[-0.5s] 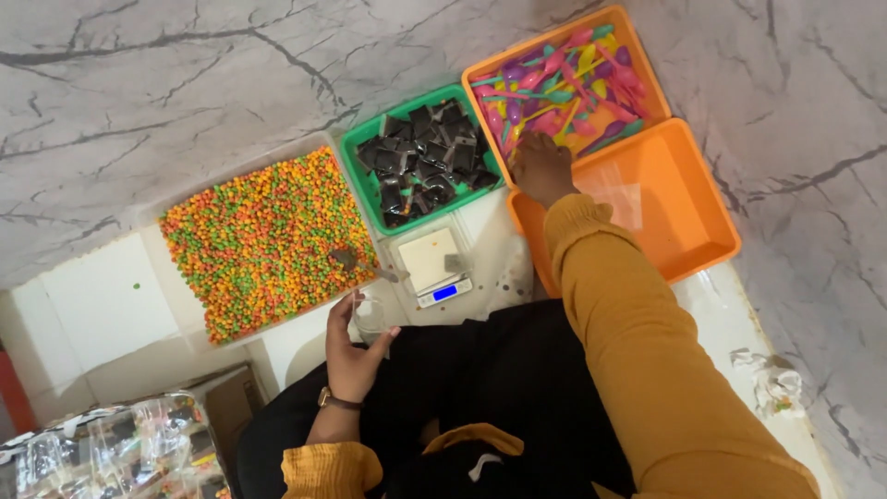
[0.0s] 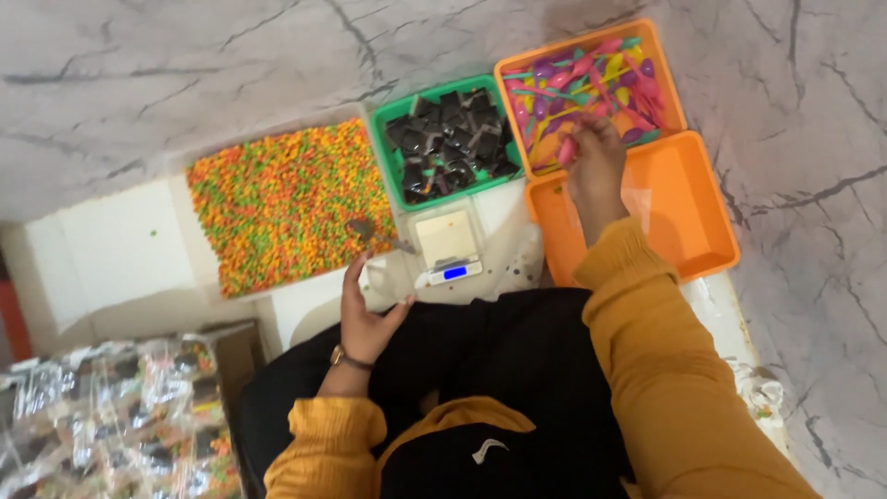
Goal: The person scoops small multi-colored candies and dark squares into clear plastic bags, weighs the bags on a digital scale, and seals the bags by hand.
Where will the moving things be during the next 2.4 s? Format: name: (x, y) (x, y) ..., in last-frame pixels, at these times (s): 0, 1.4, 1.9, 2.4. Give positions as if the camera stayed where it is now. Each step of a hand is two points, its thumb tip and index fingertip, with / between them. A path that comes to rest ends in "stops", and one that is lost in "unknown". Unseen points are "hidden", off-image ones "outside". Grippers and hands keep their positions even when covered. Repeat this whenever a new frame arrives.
clear plastic bag: (388, 279) (368, 296) (273, 259) (306, 253)
small pink plastic spoon: (567, 148) (366, 298) (278, 268) (306, 261)
metal scoop spoon: (373, 233) (373, 233) (380, 235) (365, 162)
left hand: (412, 299)/(364, 254) (392, 298)/(362, 271) (311, 266)/(263, 238) (330, 262)/(290, 229)
right hand: (569, 132)/(583, 119) (392, 327)/(380, 297) (405, 257)/(411, 235) (396, 181)/(386, 171)

